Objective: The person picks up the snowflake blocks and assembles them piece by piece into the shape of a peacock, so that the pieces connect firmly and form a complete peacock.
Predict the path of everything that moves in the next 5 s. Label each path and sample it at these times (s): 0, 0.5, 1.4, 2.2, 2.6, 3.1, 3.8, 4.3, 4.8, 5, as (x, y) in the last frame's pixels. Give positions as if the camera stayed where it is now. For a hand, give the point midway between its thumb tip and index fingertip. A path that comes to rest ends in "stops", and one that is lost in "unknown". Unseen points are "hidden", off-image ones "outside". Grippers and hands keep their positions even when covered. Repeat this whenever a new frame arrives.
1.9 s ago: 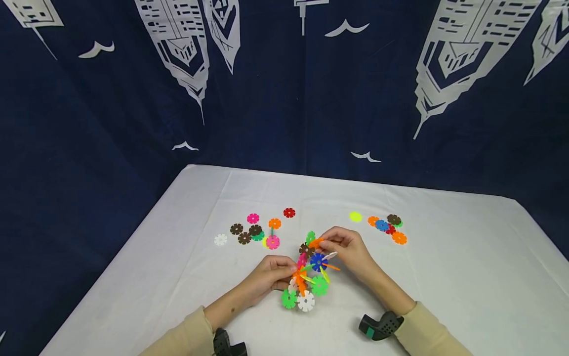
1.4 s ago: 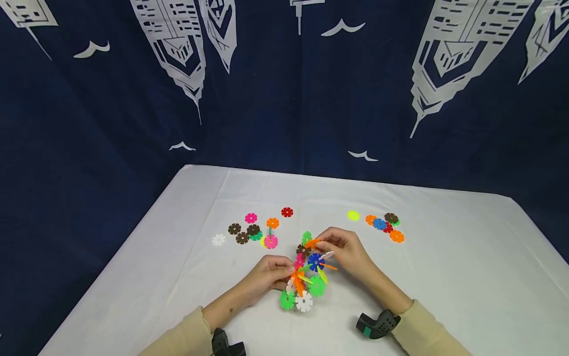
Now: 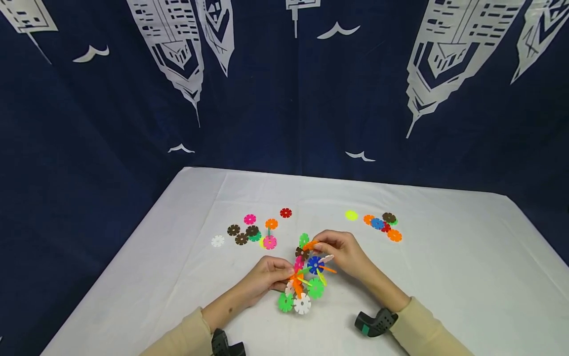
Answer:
multicolored snowflake block peacock assembly: (304, 277) (304, 263) (293, 249) (303, 260) (303, 261) (301, 260) (305, 266) (306, 267) stops
orange snowflake block: (309, 245) (307, 234) (278, 227) (291, 235) (289, 236) (282, 241) (290, 240) (291, 241) stops
orange snowflake block: (395, 235) (395, 235) (396, 234) (335, 240) (332, 242) (323, 243) (333, 241) (324, 242) (336, 261) (336, 267)
left hand: (303, 275) (301, 264) (298, 262) (304, 271) (304, 273) (307, 275) (306, 278) stops
right hand: (319, 246) (332, 228) (396, 235) (345, 237) (341, 241) (332, 241) (341, 235) (332, 248) (340, 256) (337, 252)

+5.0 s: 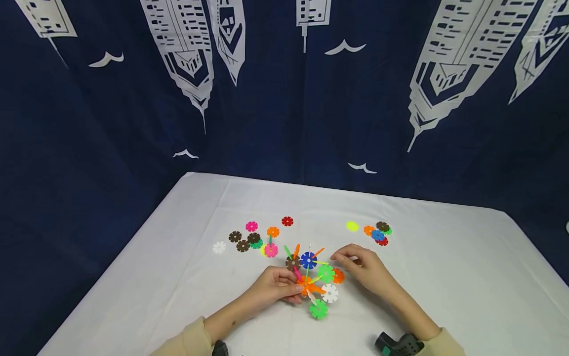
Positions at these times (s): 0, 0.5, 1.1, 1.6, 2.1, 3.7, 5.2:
multicolored snowflake block peacock assembly: (309, 278) (309, 276) (309, 277) (306, 280) (306, 280) (302, 266) (296, 258)
orange snowflake block: (297, 250) (296, 249) (296, 250) (295, 253) (298, 254) (288, 242) (276, 239)
orange snowflake block: (338, 276) (336, 273) (336, 273) (339, 259) (330, 265) (317, 245) (310, 238)
left hand: (309, 289) (309, 288) (309, 288) (305, 291) (305, 289) (301, 278) (299, 274)
right hand: (339, 261) (339, 269) (341, 274) (342, 262) (335, 262) (334, 250) unknown

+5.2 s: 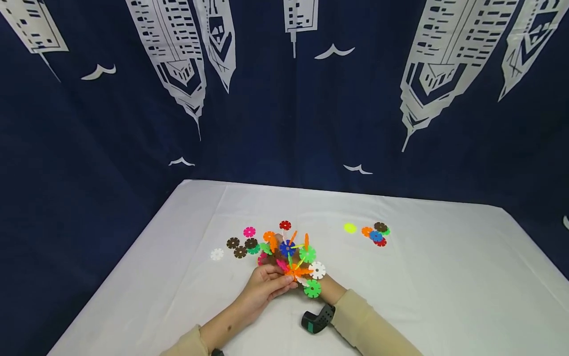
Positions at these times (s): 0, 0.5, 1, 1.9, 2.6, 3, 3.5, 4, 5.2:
orange snowflake block: (273, 243) (277, 245) (275, 244) (285, 244) (284, 247) (275, 245) (271, 245) (271, 245) (277, 247)
light blue snowflake block: (376, 236) (376, 236) (376, 236) (376, 236) (376, 236) (376, 236) (376, 236) (376, 240) (322, 249)

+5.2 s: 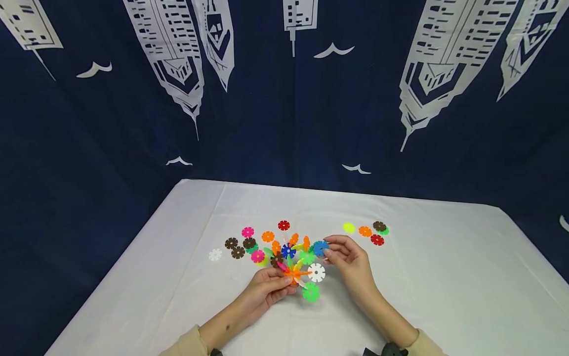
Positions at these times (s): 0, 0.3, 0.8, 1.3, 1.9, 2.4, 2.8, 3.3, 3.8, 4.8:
multicolored snowflake block peacock assembly: (293, 266) (292, 265) (293, 269) (294, 270) (290, 259) (285, 253) (287, 255) (288, 256) (290, 259) (292, 261)
orange snowflake block: (307, 243) (304, 241) (306, 247) (306, 247) (299, 236) (292, 231) (295, 233) (297, 235) (301, 237) (302, 240)
dark green snowflake block: (314, 248) (313, 244) (315, 250) (314, 250) (308, 238) (300, 232) (304, 235) (306, 236) (309, 240) (311, 243)
light blue snowflake block: (321, 249) (318, 251) (318, 258) (320, 260) (314, 247) (307, 240) (310, 243) (310, 244) (313, 248) (311, 251)
red snowflake block: (377, 239) (377, 239) (377, 239) (377, 239) (377, 239) (366, 239) (367, 241) (331, 250) (322, 257) (320, 260)
left hand: (297, 280) (297, 278) (297, 283) (299, 285) (297, 275) (293, 268) (293, 267) (292, 267) (294, 268) (296, 273)
right hand: (331, 248) (327, 254) (329, 260) (326, 262) (384, 243) (375, 243) (375, 242) (340, 248) (330, 257) (318, 262)

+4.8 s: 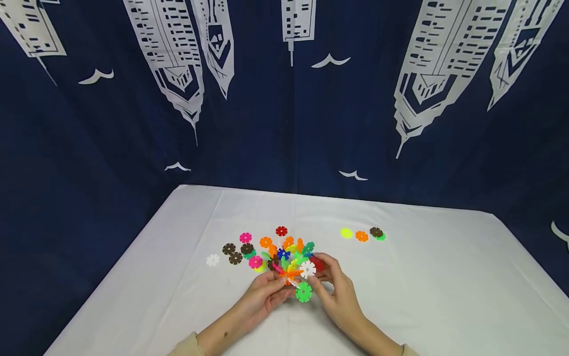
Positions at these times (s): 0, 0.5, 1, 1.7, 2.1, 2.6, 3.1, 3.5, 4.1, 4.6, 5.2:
multicolored snowflake block peacock assembly: (290, 266) (287, 263) (286, 279) (286, 279) (289, 278) (288, 278) (287, 278) (286, 274) (287, 276) (289, 280) (289, 282)
orange snowflake block: (300, 244) (295, 242) (298, 264) (297, 264) (296, 264) (296, 264) (294, 263) (291, 260) (289, 260) (293, 262) (297, 264)
dark green snowflake block: (309, 247) (303, 245) (305, 270) (304, 269) (304, 269) (304, 267) (302, 267) (298, 263) (297, 263) (300, 265) (302, 271)
light blue snowflake block: (309, 255) (307, 252) (308, 279) (307, 278) (308, 277) (307, 275) (306, 276) (303, 271) (302, 271) (306, 274) (307, 279)
red snowflake block: (317, 264) (321, 324) (323, 323) (321, 291) (317, 286) (314, 285) (310, 285) (311, 281) (311, 284) (312, 289) (312, 295)
brown snowflake block: (376, 232) (376, 232) (376, 232) (376, 232) (376, 232) (376, 232) (376, 232) (376, 232) (373, 230) (362, 250) (313, 285)
orange snowflake block: (362, 236) (362, 236) (362, 236) (362, 236) (362, 236) (362, 236) (362, 236) (362, 236) (362, 236) (352, 242) (352, 241)
light green snowflake block: (380, 236) (380, 236) (380, 236) (380, 236) (380, 236) (380, 236) (380, 236) (380, 236) (378, 233) (363, 239) (364, 240)
left hand: (294, 278) (290, 277) (283, 289) (299, 289) (300, 287) (299, 285) (299, 287) (298, 285) (307, 288) (311, 291) (312, 296)
right hand: (316, 267) (317, 276) (324, 323) (326, 292) (323, 287) (320, 290) (316, 290) (339, 266) (375, 231) (354, 254) (322, 286)

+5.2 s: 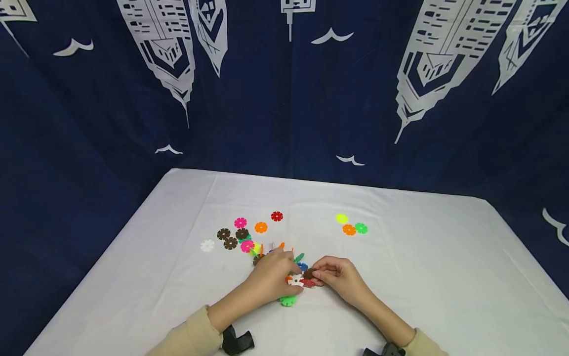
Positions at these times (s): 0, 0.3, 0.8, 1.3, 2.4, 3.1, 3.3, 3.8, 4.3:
multicolored snowflake block peacock assembly: (284, 270) (286, 271) (287, 273) (282, 276) (281, 274) (288, 268) (291, 271) (296, 272) (289, 270)
red snowflake block: (309, 283) (313, 282) (310, 285) (304, 290) (304, 288) (307, 268) (311, 271) (314, 268) (309, 273)
brown snowflake block: (309, 273) (308, 273) (307, 274) (306, 278) (303, 278) (307, 259) (310, 261) (314, 260) (308, 265)
left hand: (308, 283) (310, 283) (310, 287) (304, 292) (290, 285) (294, 274) (297, 276) (302, 278) (297, 277)
right hand: (318, 273) (318, 273) (317, 275) (315, 279) (312, 279) (313, 262) (309, 267) (313, 265) (317, 268)

